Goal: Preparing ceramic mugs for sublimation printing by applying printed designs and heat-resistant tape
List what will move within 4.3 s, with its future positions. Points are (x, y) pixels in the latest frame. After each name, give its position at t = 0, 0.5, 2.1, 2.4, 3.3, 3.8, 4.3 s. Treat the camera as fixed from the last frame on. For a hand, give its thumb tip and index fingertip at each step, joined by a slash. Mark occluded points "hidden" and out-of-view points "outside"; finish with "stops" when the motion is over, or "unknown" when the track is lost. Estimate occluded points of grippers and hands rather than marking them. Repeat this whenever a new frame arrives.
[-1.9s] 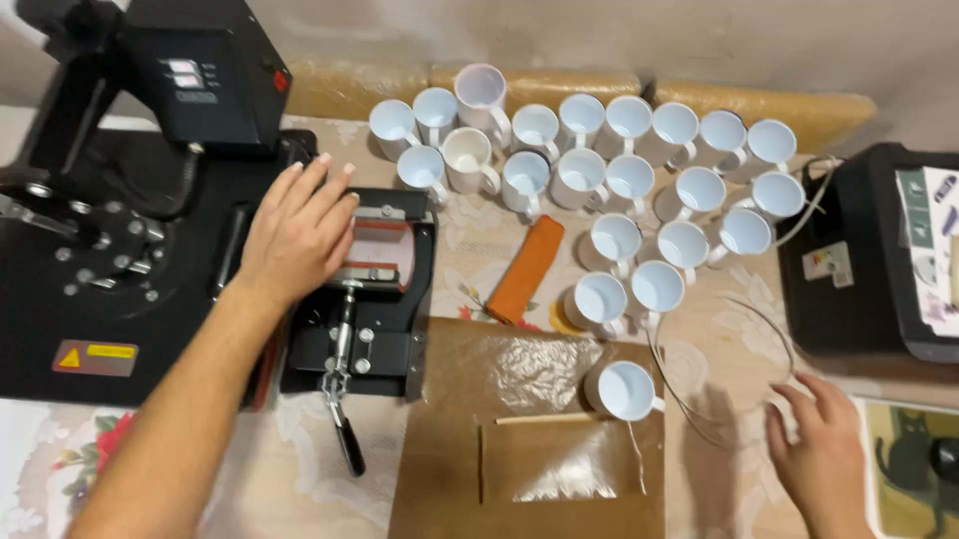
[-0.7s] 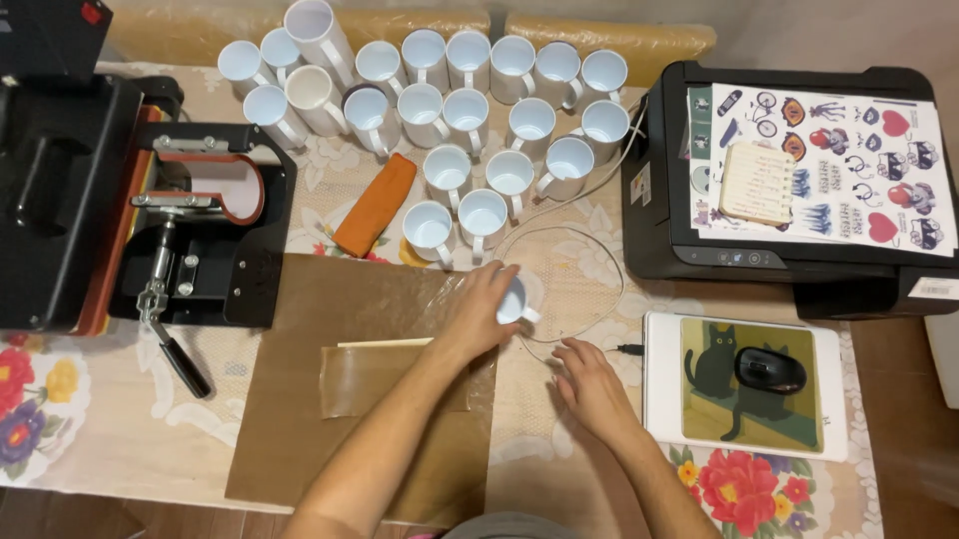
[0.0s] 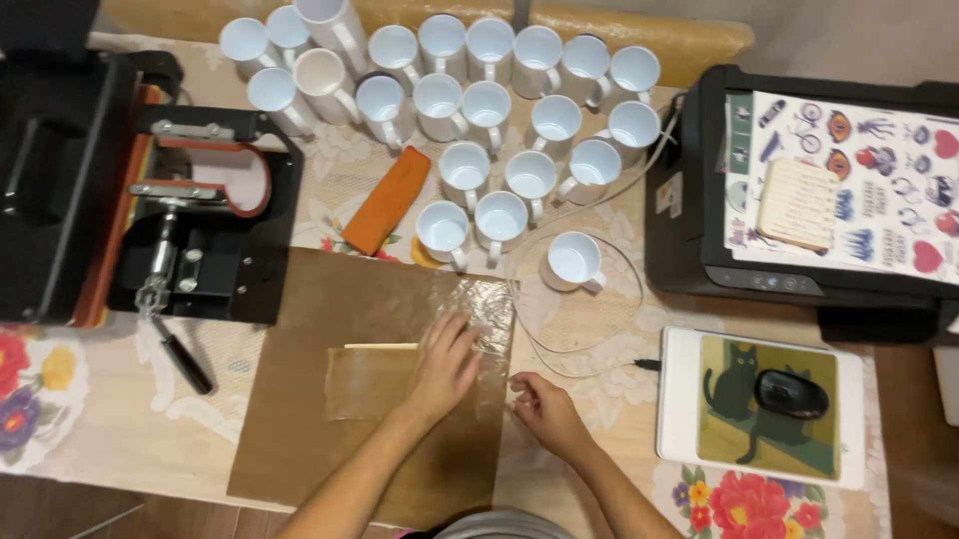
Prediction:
small brown Teflon wrap sheets: (387, 383) (418, 380) (431, 386) (429, 385) (352, 364) (457, 413) (448, 459)
left hand: (477, 353)/(482, 331) (366, 389)/(354, 376) (80, 30)/outside (82, 32)/outside (357, 375)/(323, 342) (391, 383)/(388, 345) (371, 389)/(372, 366)
right hand: (513, 404)/(512, 383) (470, 373)/(492, 351) (491, 379)/(508, 364) (491, 379)/(512, 365) unknown

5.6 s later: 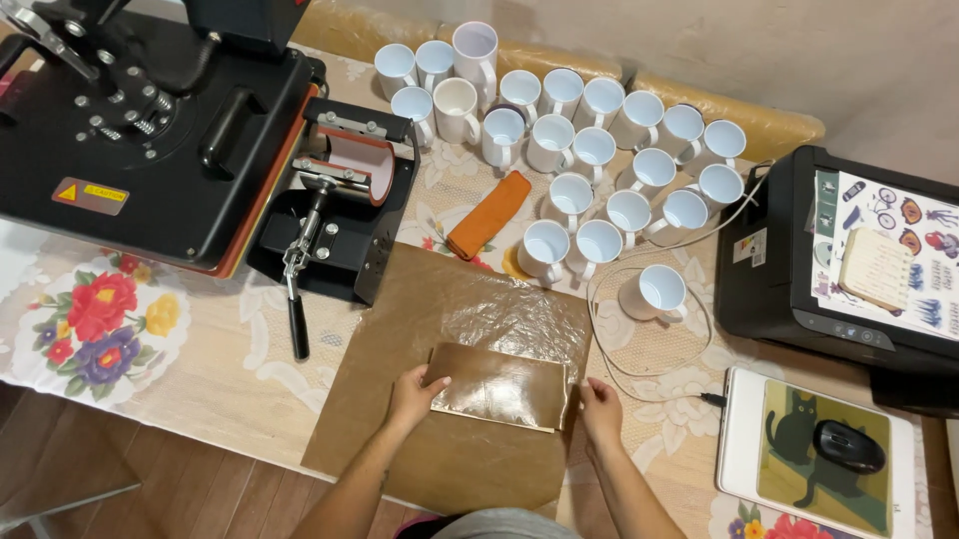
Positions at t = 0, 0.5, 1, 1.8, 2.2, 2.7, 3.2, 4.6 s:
white ceramic mug: (655, 293) (655, 293) (655, 293) (655, 293) (655, 293) (655, 293) (654, 297) (524, 337)
small brown Teflon wrap sheets: (498, 386) (487, 386) (493, 369) stops
large brown Teflon sheet: (454, 385) (446, 385) (488, 393) (489, 391) (464, 388) stops
light gray USB cable: (649, 329) (649, 329) (649, 329) (649, 329) (649, 329) (649, 329) (649, 329) (688, 340)
left hand: (450, 378)/(447, 371) (448, 380)/(445, 374) (444, 370)/(436, 360) (386, 362)/(367, 361) (417, 345)/(399, 324) (662, 342)/(650, 287) (669, 328)/(667, 265) (550, 367)/(542, 306)
right hand: (585, 383)/(587, 378) (552, 389)/(545, 385) (598, 376)/(594, 372) (588, 394)/(608, 384) (629, 425)/(645, 409) (799, 492)/(796, 477) (687, 442)/(682, 429) (695, 415)/(700, 411)

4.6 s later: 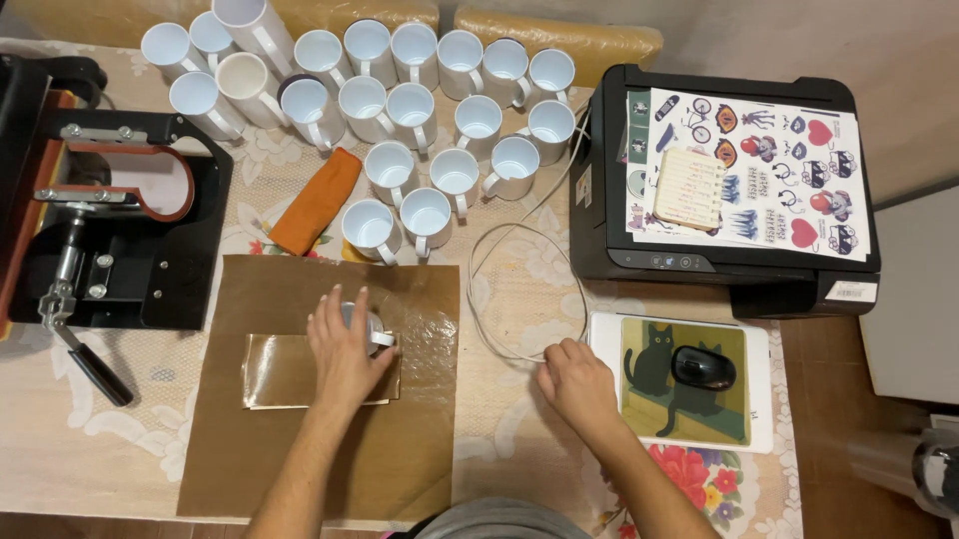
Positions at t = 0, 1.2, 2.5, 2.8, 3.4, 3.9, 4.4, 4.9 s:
light gray USB cable: (526, 296) (520, 310) (540, 299) (539, 312) (567, 328) (560, 316) (518, 304) (516, 314)
left hand: (393, 353)/(367, 293) (466, 343)/(465, 341) (484, 273)/(477, 254) (479, 304)/(469, 282) (502, 321)/(498, 293) (521, 335)/(534, 316) (495, 293)/(508, 304) (512, 294)/(518, 296)
right hand: (546, 370)/(551, 364) (573, 327)/(591, 319) (599, 325)/(601, 266) (611, 345)/(590, 312) (646, 323)/(624, 315) (598, 319)/(591, 315) (535, 312)/(561, 281) (532, 315)/(537, 293)

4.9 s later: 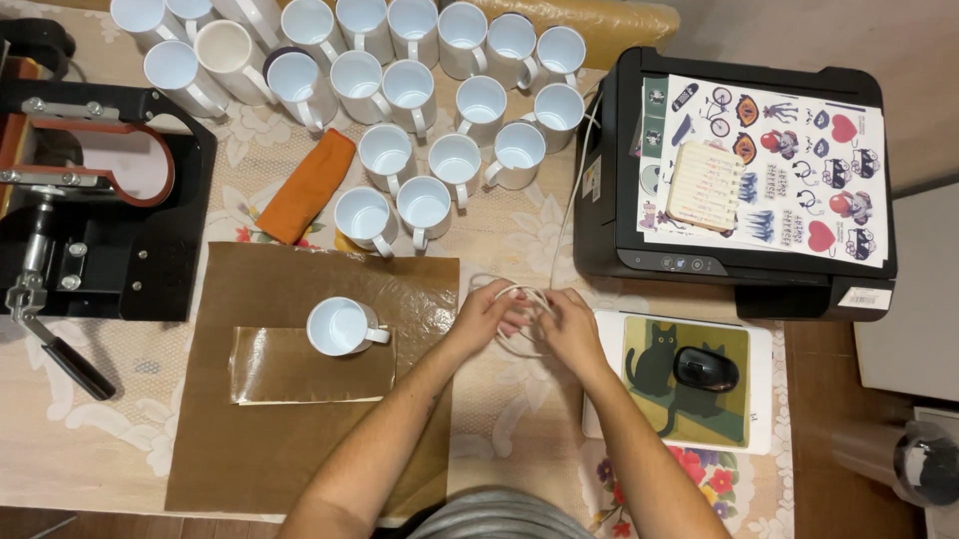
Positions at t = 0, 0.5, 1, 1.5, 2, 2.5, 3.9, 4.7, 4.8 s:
light gray USB cable: (517, 314) (542, 313) (541, 318) (544, 305) (543, 302) (542, 294) (543, 284) stops
white laptop: (679, 380) (679, 380) (679, 380) (679, 380) (669, 386) (669, 379) (659, 364) stops
green black-cat mouse pad: (686, 380) (686, 380) (686, 380) (686, 380) (676, 386) (676, 377) (666, 365) stops
black computer mouse: (706, 368) (706, 368) (706, 368) (706, 368) (699, 371) (698, 363) (691, 355) stops
small spiral notepad: (704, 187) (704, 187) (704, 187) (704, 187) (704, 187) (704, 187) (696, 184) (720, 124) (716, 135)
left hand: (514, 294)/(520, 295) (518, 290)/(517, 284) (514, 311)/(505, 303) (512, 287)/(506, 280) (505, 290)/(503, 288) (505, 282)/(504, 283) (512, 359)/(508, 330) (451, 433)/(448, 407) (445, 437)/(444, 410)
right hand: (534, 315)/(539, 292) (572, 293)/(570, 286) (554, 313)/(567, 292) (579, 348)/(596, 332) (701, 434)/(700, 439) (697, 434)/(692, 436) (677, 210)/(743, 181) (709, 115)/(770, 103) (733, 103)/(809, 95)

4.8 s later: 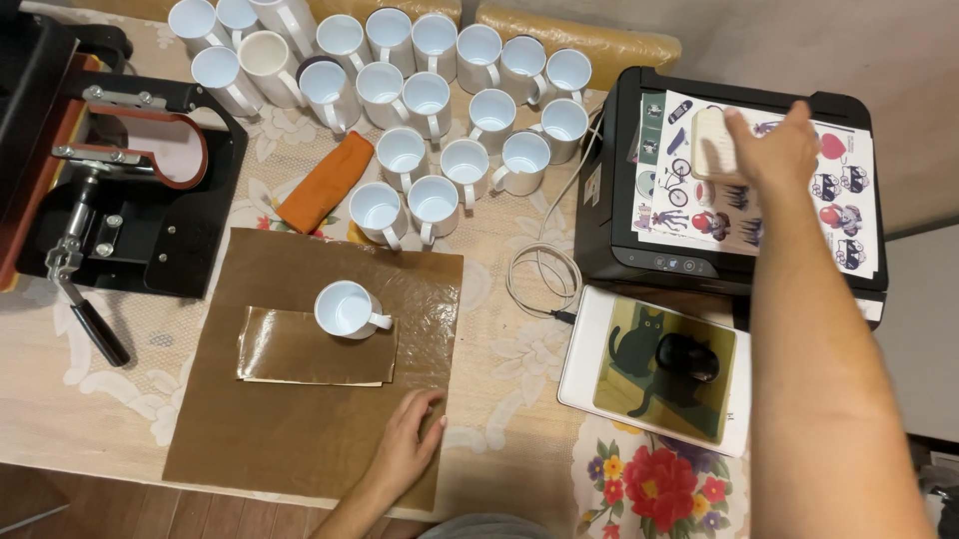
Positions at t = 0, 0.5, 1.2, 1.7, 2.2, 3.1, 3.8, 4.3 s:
white laptop: (656, 368) (656, 368) (656, 368) (656, 368) (656, 368) (651, 365) (642, 350) (642, 348)
green black-cat mouse pad: (664, 370) (664, 370) (664, 370) (664, 370) (664, 370) (655, 366) (647, 351) (648, 348)
black computer mouse: (686, 358) (686, 358) (686, 358) (686, 358) (682, 359) (672, 338) (662, 324) (662, 319)
small spiral notepad: (715, 144) (722, 141) (736, 123) (619, 341) (618, 352) (618, 336) (610, 326) (611, 325)
left hand: (442, 419)/(443, 393) (336, 468)/(339, 447) (352, 465)/(351, 447) (576, 379)/(572, 359) (616, 395)/(590, 334) (597, 352)/(549, 341) (585, 340)/(550, 336) (586, 342)/(551, 336)
right hand: (729, 111)/(801, 106) (714, 146)/(777, 158) (748, 133)/(750, 140) (631, 354)/(631, 354) (679, 383)/(706, 348) (732, 361)/(745, 371) (706, 336)/(729, 340) (723, 334)/(737, 338)

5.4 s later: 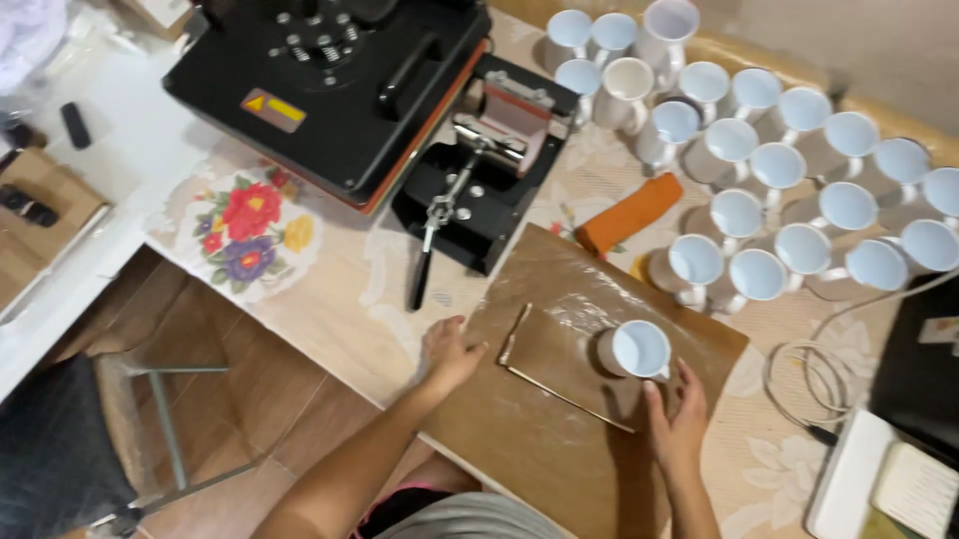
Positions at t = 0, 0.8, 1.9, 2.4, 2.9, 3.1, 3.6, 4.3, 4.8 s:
white ceramic mug: (634, 350) (634, 350) (634, 350) (760, 425) (762, 418) (759, 420) (759, 420) (772, 430) (768, 431)
small brown Teflon wrap sheets: (575, 367) (575, 367) (575, 367) (672, 422) (678, 418) (671, 418) (671, 418) (671, 418) (684, 424)
large brown Teflon sheet: (577, 397) (572, 388) (583, 396) (671, 442) (687, 440) (689, 441) (692, 448) (703, 457) (703, 457)
left hand: (486, 344)/(462, 318) (483, 336)/(483, 323) (486, 353)/(485, 335) (561, 403)/(562, 392) (568, 397)/(563, 389) (572, 397)/(566, 389) (575, 400)/(561, 396) (588, 409)/(585, 394) (636, 402)/(623, 387)
right hand: (651, 386)/(681, 361) (666, 374)/(668, 367) (700, 381)/(710, 390) (808, 438)/(820, 450) (833, 444)/(860, 454) (838, 463)/(870, 467) (827, 470)/(881, 476) (746, 446)/(830, 453) (777, 472)/(785, 463)

